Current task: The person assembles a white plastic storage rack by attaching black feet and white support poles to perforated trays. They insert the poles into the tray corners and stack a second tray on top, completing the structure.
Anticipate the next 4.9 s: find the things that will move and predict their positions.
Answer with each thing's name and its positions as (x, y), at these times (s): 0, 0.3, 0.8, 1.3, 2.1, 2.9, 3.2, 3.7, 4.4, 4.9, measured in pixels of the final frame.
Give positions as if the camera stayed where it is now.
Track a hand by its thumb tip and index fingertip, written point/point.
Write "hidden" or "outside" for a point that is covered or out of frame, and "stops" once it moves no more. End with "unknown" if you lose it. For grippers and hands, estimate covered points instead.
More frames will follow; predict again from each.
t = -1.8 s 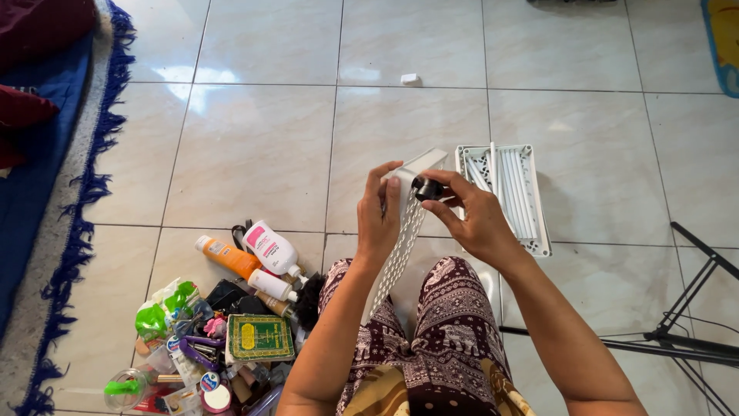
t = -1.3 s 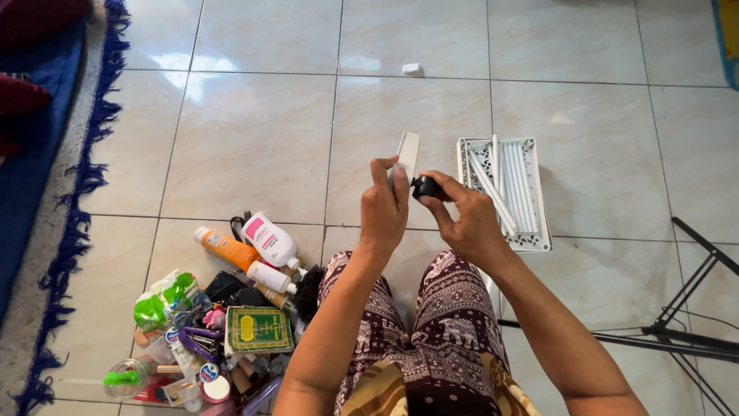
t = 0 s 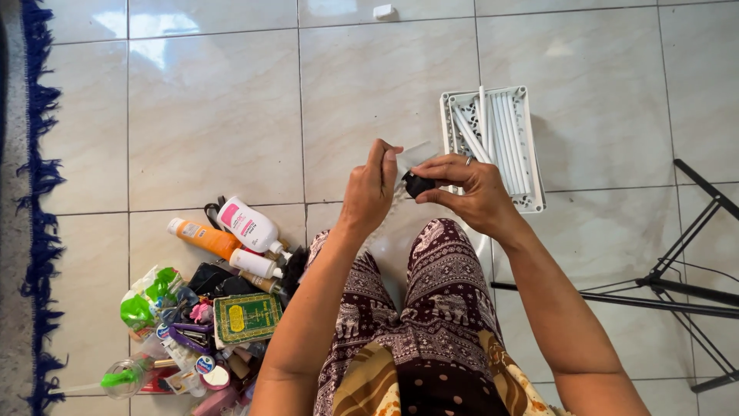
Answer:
white perforated plastic tray: (402, 185) (388, 207) (389, 195) (394, 203) (398, 194) (403, 194) (404, 198) (397, 211) (387, 220) (385, 219)
black caster wheel: (419, 184) (402, 184) (351, 187) hidden hidden hidden hidden hidden (349, 278) hidden
black caster wheel: hidden hidden (477, 169) (477, 169) (477, 169) (481, 162) (496, 177) (454, 186) (417, 223) (409, 222)
left hand: (391, 150)/(394, 153) (371, 150)/(384, 150) (318, 154)/(338, 157) (397, 183)/(385, 152) (398, 173)/(388, 147) (403, 176)/(394, 156) (403, 180)/(396, 159) (393, 191)/(383, 167) stops
right hand: (419, 201)/(413, 174) (415, 204)/(409, 173) (435, 151)/(424, 139) (424, 170)/(417, 150) (467, 180)/(467, 174) (475, 176)/(484, 163) (488, 186)/(498, 175) (450, 196)/(459, 170) (413, 205)/(423, 179) (422, 203)/(409, 192)

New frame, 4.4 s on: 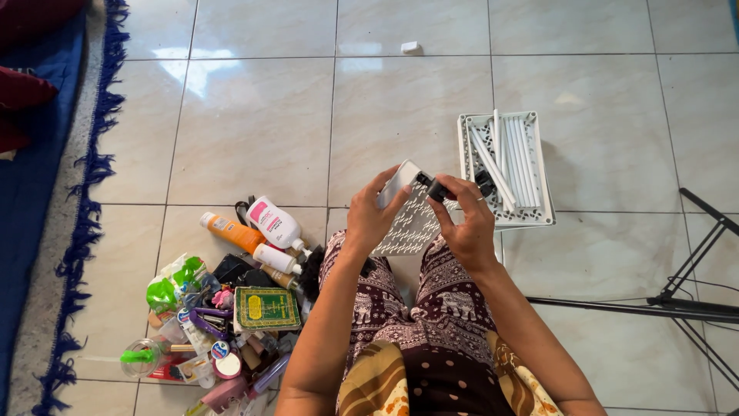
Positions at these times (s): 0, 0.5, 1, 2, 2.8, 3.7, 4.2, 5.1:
white perforated plastic tray: (404, 216) (403, 215) (403, 206) (406, 187) (404, 206) (397, 193) (398, 212) (400, 213)
black caster wheel: (367, 267) hidden hidden (383, 264) (384, 271) (374, 265) stops
black caster wheel: (438, 188) (432, 187) (431, 187) (432, 185) (423, 180) (416, 180) (422, 176) (411, 171)
left hand: (410, 188)/(399, 167) (409, 190)/(399, 168) (410, 187)/(398, 165) (407, 175)/(401, 163) (408, 173)/(401, 167) (398, 176)/(391, 167) (398, 176)/(394, 170) (390, 172)/(387, 167)
right hand: (429, 201)/(439, 177) (437, 200)/(427, 187) (432, 197)/(432, 178) (430, 186)/(429, 174) (423, 186)/(426, 167) (422, 177)/(417, 169) (410, 181)/(416, 172) (416, 178)/(420, 159)

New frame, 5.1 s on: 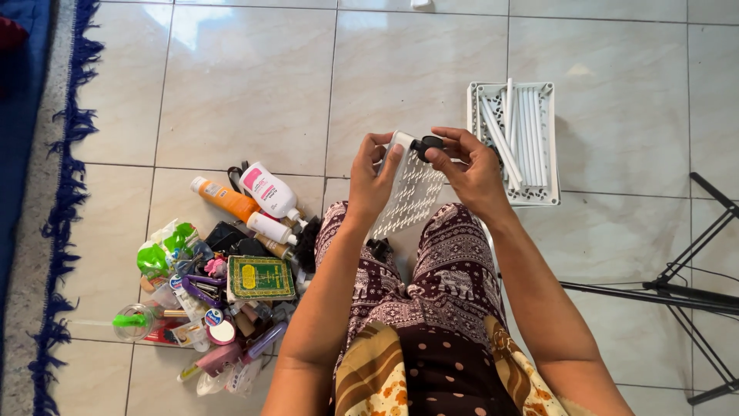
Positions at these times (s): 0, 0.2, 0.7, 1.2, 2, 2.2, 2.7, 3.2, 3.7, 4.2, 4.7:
white perforated plastic tray: (408, 191) (408, 189) (396, 173) (405, 184) (412, 165) (417, 163) (418, 163) (431, 162) (428, 141) (429, 140) (440, 146)
black caster wheel: (380, 248) (384, 248) (389, 231) (398, 242) (372, 238) (367, 245) (381, 231) (414, 211) (433, 182) (440, 178) (457, 182)
black caster wheel: (430, 147) (423, 140) (400, 122) (418, 140) (356, 139) (342, 148) (336, 177) (360, 190) (384, 203) (393, 202) (416, 212)
black caster wheel: (496, 162) (496, 162) (496, 162) (496, 162) hidden hidden hidden hidden (487, 181) (488, 187) (486, 194)
left hand: (398, 145)/(396, 141) (387, 143)/(390, 141) (362, 132)/(365, 128) (383, 144)/(386, 140) (328, 146)/(332, 141) (323, 152)/(328, 147) (314, 148)/(297, 135) (423, 151)/(410, 135) (410, 141)/(396, 126) (410, 141)/(396, 127) (424, 152)/(407, 142)
right hand: (428, 154)/(432, 133) (411, 171)/(427, 151) (380, 249)/(382, 221) (418, 151)/(423, 128) (488, 137)/(494, 132) (505, 136)/(496, 141) (491, 137)/(488, 144) (470, 138)/(476, 123) (489, 186)/(490, 177) (483, 189)/(490, 180) (481, 193)/(487, 185)

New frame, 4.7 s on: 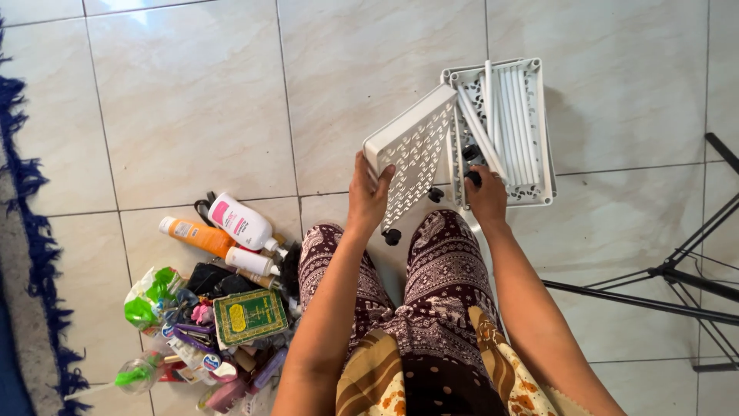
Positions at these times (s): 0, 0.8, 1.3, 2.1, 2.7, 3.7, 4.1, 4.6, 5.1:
white perforated plastic tray: (411, 153) (402, 149) (358, 167) (350, 175) (364, 176) (368, 175) (357, 167) (366, 179) (356, 168)
black caster wheel: (435, 194) (409, 203) (389, 210) hidden hidden (413, 225) (400, 231) (384, 239) (392, 189)
black caster wheel: (391, 236) (408, 248) (394, 272) (393, 281) (390, 290) (398, 293) (366, 278) (364, 298) (385, 256)
black caster wheel: (472, 178) (415, 184) (383, 190) (372, 206) (368, 216) (363, 220) (385, 216) (384, 215) (364, 226)
left hand: (392, 166)/(372, 149) (394, 185)/(381, 173) (363, 198)/(360, 185) (327, 202)/(339, 209) (333, 198)/(347, 204) (331, 200)/(350, 195) (353, 204)/(355, 192) (365, 202)/(349, 191) (337, 182)/(352, 182)
right hand: (466, 180)/(473, 169) (429, 167)/(416, 167) (370, 205)/(369, 173) (367, 223)/(371, 186) (368, 228)/(361, 210) (364, 242)/(368, 198) (395, 200)/(381, 196) (388, 207)/(379, 193) (366, 222)/(363, 208)

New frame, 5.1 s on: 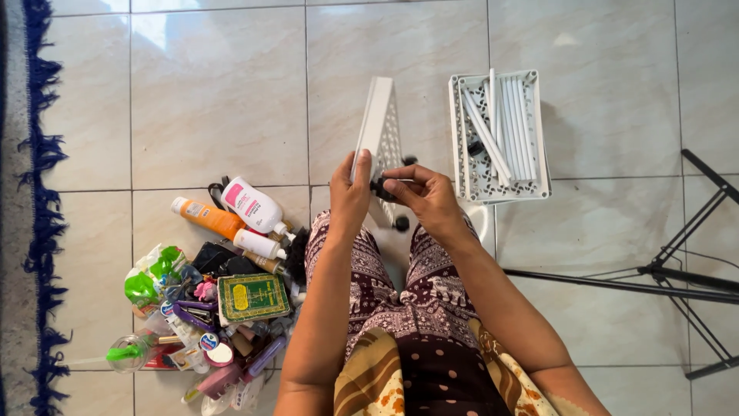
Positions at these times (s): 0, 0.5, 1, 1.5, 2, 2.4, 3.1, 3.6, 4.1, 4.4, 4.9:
white perforated plastic tray: (380, 141) (389, 141) (380, 133) (380, 146) (375, 152) (377, 164) (369, 182) (366, 189) (372, 191) (356, 185) (348, 152)
black caster wheel: (410, 162) (419, 157) (404, 117) (404, 123) (412, 107) (429, 100) (426, 114) (414, 129) (412, 122) (393, 112) (359, 96)
black caster wheel: (401, 223) (401, 213) (395, 171) (396, 175) (411, 164) hidden hidden (406, 204) (408, 197) (377, 197) hidden
black caster wheel: (386, 188) (385, 189) (384, 185) (387, 198) (375, 209) (364, 232) (356, 250) (354, 257) (372, 256) (370, 258) (355, 241)
black caster wheel: (475, 148) (475, 148) (477, 150) (474, 155) (472, 138) (402, 129) (333, 145) (335, 155) (354, 150) (368, 149) (371, 154)
left hand: (364, 150)/(375, 156) (375, 155)/(373, 163) (365, 151)/(370, 165) (387, 153)/(366, 160) (367, 153)/(361, 148) (345, 163)/(352, 167) (337, 172)/(346, 171) (344, 173)/(327, 165) (362, 170)/(343, 167) (354, 161)/(351, 156) (344, 156)/(344, 159)
right hand: (389, 183)/(385, 174) (389, 191)/(383, 180) (478, 161)/(480, 146) (474, 166)/(476, 153) (469, 140)/(476, 139) (414, 130)/(407, 120) (350, 157)/(344, 128) (353, 163)/(344, 131) (368, 160)/(362, 126) (372, 160)/(370, 123) (387, 144)/(376, 131)

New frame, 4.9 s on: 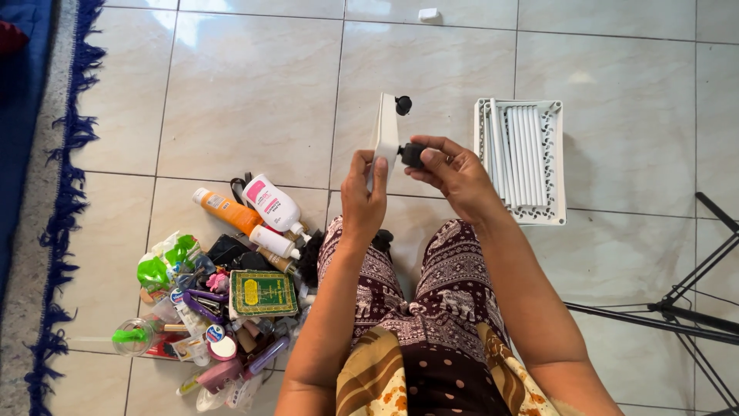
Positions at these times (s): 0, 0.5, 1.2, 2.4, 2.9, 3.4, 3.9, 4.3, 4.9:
white perforated plastic tray: (385, 156) (380, 153) (366, 143) (407, 160) (399, 172) stops
black caster wheel: (403, 105) (392, 113) (388, 77) hidden hidden hidden hidden hidden hidden
black caster wheel: (413, 155) (408, 161) (426, 185) hidden hidden hidden hidden hidden hidden
white plastic pole: (497, 148) (497, 148) (497, 148) (497, 148) (497, 148) (497, 148) (497, 148) (490, 164) (500, 118)
left hand: (382, 158)/(381, 162) (382, 156)/(376, 171) (404, 182)/(400, 165) (354, 203)/(344, 186) (342, 195)/(338, 182) (346, 195)/(345, 181) (348, 196)/(338, 179) (383, 200)/(381, 186) (377, 218)/(386, 215)
right hand: (424, 150)/(413, 140) (418, 162)/(409, 147) (440, 167)/(423, 165) (409, 200)/(405, 207) (453, 198)/(461, 197) (456, 209)/(459, 217) (462, 197)/(463, 203) (494, 201)/(502, 198) (489, 164)/(496, 164)

